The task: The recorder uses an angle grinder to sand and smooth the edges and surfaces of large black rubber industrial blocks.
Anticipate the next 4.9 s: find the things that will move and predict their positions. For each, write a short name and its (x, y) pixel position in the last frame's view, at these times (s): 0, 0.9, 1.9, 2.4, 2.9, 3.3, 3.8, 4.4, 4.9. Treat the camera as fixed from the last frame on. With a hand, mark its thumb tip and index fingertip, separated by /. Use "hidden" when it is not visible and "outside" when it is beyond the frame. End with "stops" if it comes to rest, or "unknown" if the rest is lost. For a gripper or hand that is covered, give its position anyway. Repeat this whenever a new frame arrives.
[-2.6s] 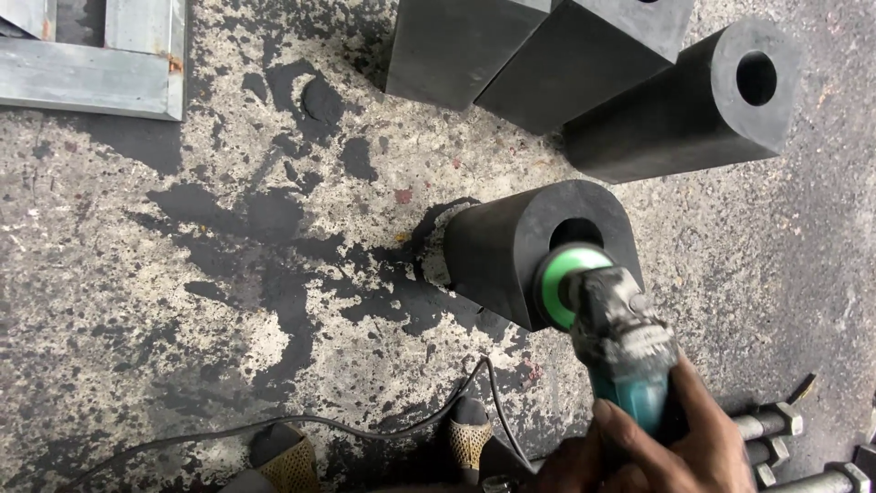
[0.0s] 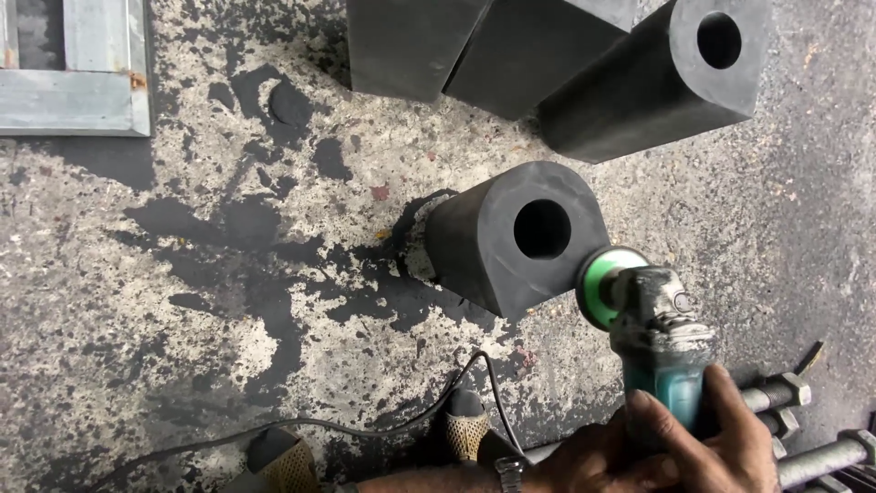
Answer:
teal angle grinder with green disc: (660, 349) (669, 376) (591, 351) (592, 347) (593, 350) (597, 345) (568, 320) (586, 336) (569, 326)
left hand: outside/(672, 453) outside/(678, 432) outside/(605, 390) (609, 482)/(601, 382) (598, 477)/(584, 386) (599, 473)/(589, 386) (588, 450)/(583, 371) (584, 459)/(577, 373) (582, 476)/(578, 429)
right hand: (640, 410)/(680, 365) (657, 431)/(644, 390) (602, 427)/(609, 357) (600, 425)/(610, 356) (596, 422)/(620, 354) (600, 423)/(614, 365) (576, 392)/(583, 330) (588, 403)/(597, 347) (575, 402)/(583, 340)

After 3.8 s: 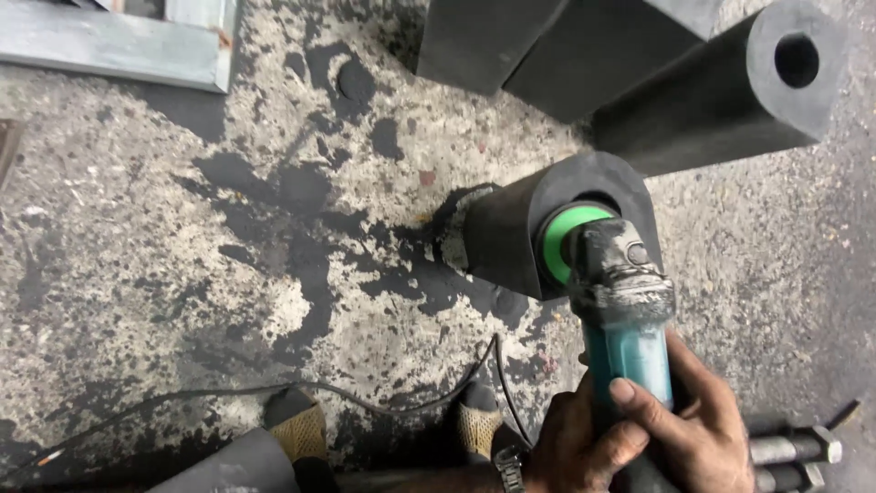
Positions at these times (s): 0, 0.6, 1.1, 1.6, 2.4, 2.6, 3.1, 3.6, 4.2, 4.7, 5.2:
teal angle grinder with green disc: (621, 311) (639, 328) (623, 315) (628, 317) (642, 359) (629, 347) (640, 357) (617, 352) (631, 346) (658, 369) (643, 370)
left hand: (638, 430)/(631, 363) (633, 438)/(625, 364) (626, 457)/(627, 411) (629, 438)/(637, 386) (647, 477)/(638, 405) (636, 468)/(630, 398) (634, 475)/(628, 394) (630, 463)/(618, 389) (632, 457)/(622, 389) (645, 478)/(637, 405) (646, 486)/(633, 406)
right hand: (621, 382)/(631, 327) (633, 395)/(644, 345) (620, 391)/(631, 336) (619, 400)/(639, 347) (630, 430)/(656, 381) (620, 429)/(657, 374) (627, 436)/(663, 384) (619, 425)/(654, 363) (617, 433)/(657, 387) (648, 442)/(670, 391) (630, 447)/(657, 395)

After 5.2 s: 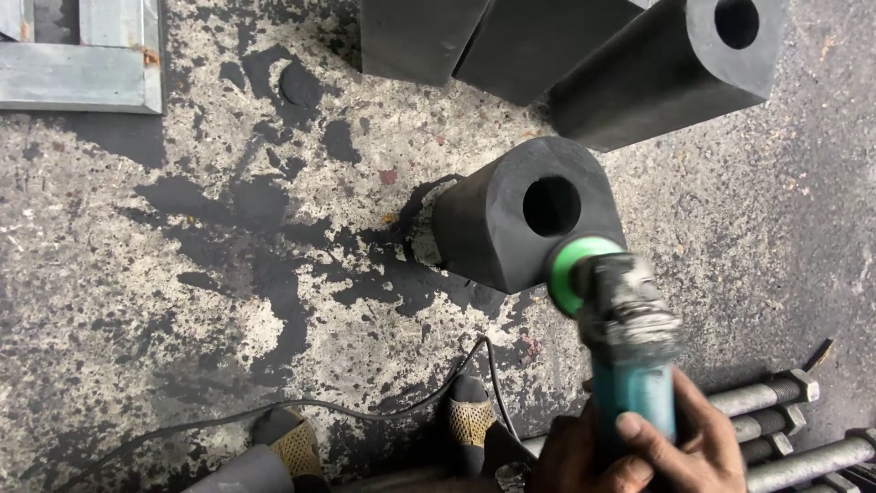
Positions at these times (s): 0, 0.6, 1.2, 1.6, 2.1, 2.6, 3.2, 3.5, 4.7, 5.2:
teal angle grinder with green disc: (630, 345) (624, 331) (627, 339) (616, 300) (654, 371) (639, 360) (631, 363) (622, 366) (562, 350) (545, 337)
black D-shaped rubber block with hole: (517, 215) (517, 215) (517, 215) (517, 215) (517, 215) (517, 215) (517, 215) (517, 215) (434, 150) (404, 139)
left hand: (641, 464)/(624, 383) (636, 463)/(617, 403) (635, 451)/(622, 382) (639, 426)/(621, 344) (568, 338)/(550, 281) (529, 345)/(553, 269) (481, 318)/(501, 265) (480, 331)/(515, 281) (363, 195)/(348, 104) (305, 193)/(271, 110)
right hand: (625, 424)/(648, 367) (620, 427)/(643, 371) (628, 416)/(656, 365) (613, 379)/(629, 322) (641, 402)/(621, 378) (625, 386)/(610, 361) (620, 391)/(601, 371) (608, 391)/(592, 373) (546, 376)/(543, 358) (530, 363)/(531, 338)

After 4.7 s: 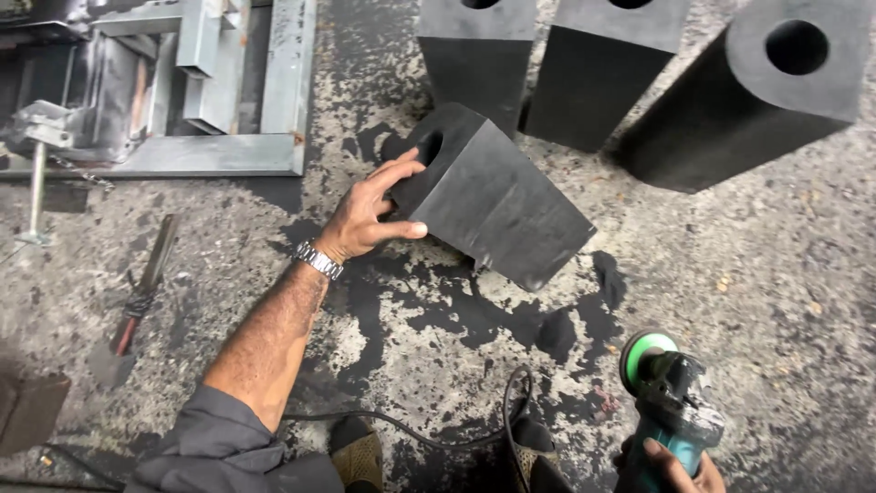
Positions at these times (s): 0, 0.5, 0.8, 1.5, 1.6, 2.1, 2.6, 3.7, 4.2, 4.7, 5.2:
teal angle grinder with green disc: (677, 422) (660, 404) (657, 401) (650, 402) (649, 404) (639, 402) (641, 402) (636, 409) stops
black D-shaped rubber block with hole: (490, 199) (473, 193) (470, 192) (472, 192) (472, 193) (474, 179) (518, 171) (551, 168) (528, 233) (535, 246) (435, 224)
left hand: (424, 232)/(423, 171) (391, 233)/(380, 180) (391, 234)/(378, 179) (395, 234)/(381, 177) (394, 233)/(381, 178) (393, 191)/(405, 126) (463, 143)/(495, 108) (512, 155)/(550, 107) (500, 292)/(510, 245) (545, 313)/(528, 255) (381, 188)/(368, 213)
right hand: (651, 447)/(655, 429) (637, 431)/(644, 404) (636, 429)/(643, 401) (626, 428)/(633, 403) (623, 429)/(631, 401) (617, 432)/(627, 408) (618, 432)/(627, 412) (618, 436)/(628, 424) (623, 435)/(627, 420) (616, 437)/(617, 428) (621, 431)/(622, 423)

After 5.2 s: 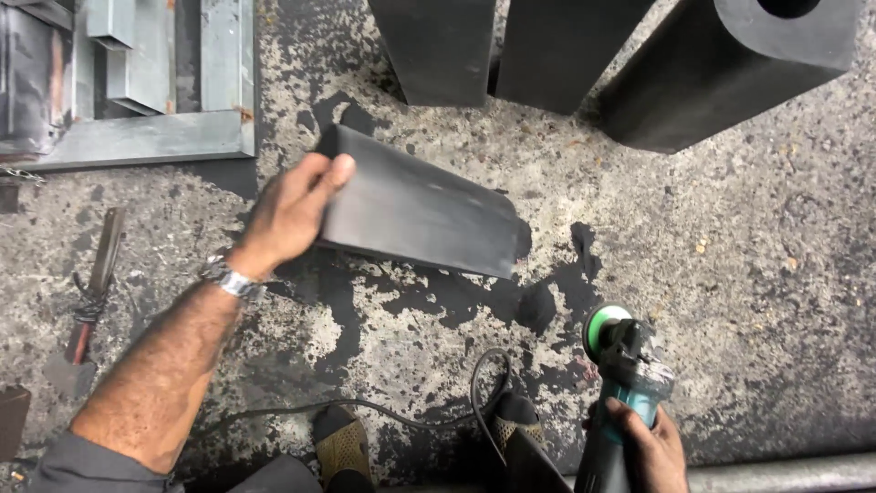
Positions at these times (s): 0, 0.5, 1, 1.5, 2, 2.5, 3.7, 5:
teal angle grinder with green disc: (630, 383) (628, 385) (626, 392) (676, 407) (690, 413) (610, 410) (690, 369) (716, 422)
black D-shaped rubber block with hole: (415, 205) (381, 206) (378, 185) (507, 217) (519, 235) (532, 234) (525, 240) (530, 258)
left hand: (350, 169)/(338, 197) (433, 278)/(450, 265) (440, 240)/(438, 232) (537, 285)/(507, 241) (525, 174)/(513, 139) (530, 171)/(531, 155) (528, 188)/(528, 163) (547, 225)/(587, 181)
right hand: (617, 408)/(617, 398) (613, 408)/(614, 400) (608, 418)/(610, 412) (652, 438)/(662, 418) (653, 454)/(692, 425) (575, 451)/(626, 390) (661, 424)/(703, 400) (691, 483)/(725, 416)

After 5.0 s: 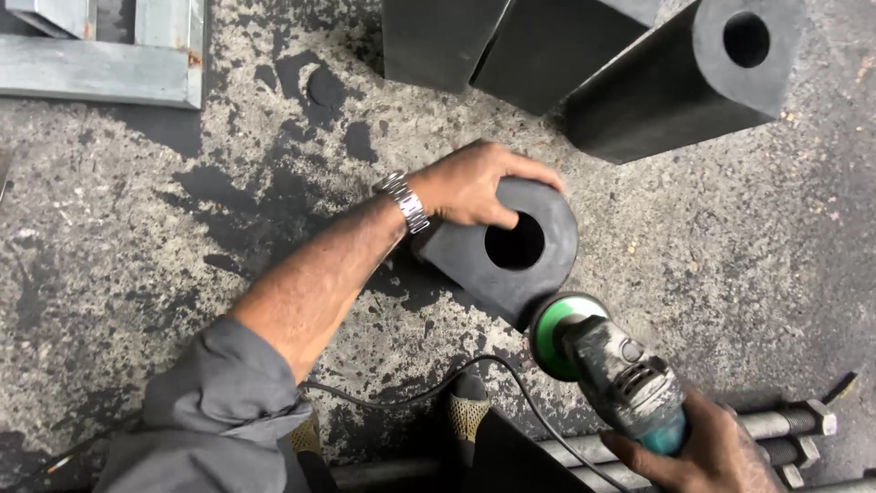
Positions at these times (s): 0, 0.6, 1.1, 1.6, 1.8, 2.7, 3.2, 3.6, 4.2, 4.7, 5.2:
teal angle grinder with green disc: (634, 390) (646, 344) (642, 360) (627, 387) (649, 362) (674, 325) (632, 372) (602, 386) (627, 384) (640, 364) (638, 350)
left hand: (517, 219)/(557, 181) (513, 221)/(557, 183) (512, 221)/(557, 184) (511, 222)/(556, 184) (512, 223)/(556, 184) (510, 227)/(512, 170) (508, 208)/(525, 161) (518, 217)/(539, 171) (506, 232)/(536, 186) (498, 248)/(536, 206) (526, 200)/(523, 195)
right hand: (619, 442)/(637, 384) (629, 397)/(658, 368) (633, 406)/(646, 359) (628, 441)/(633, 367) (635, 414)/(651, 360) (664, 378)/(675, 336) (622, 431)/(636, 377) (593, 437)/(610, 372) (612, 441)/(623, 382) (625, 419)/(647, 359) (616, 403)/(645, 359)

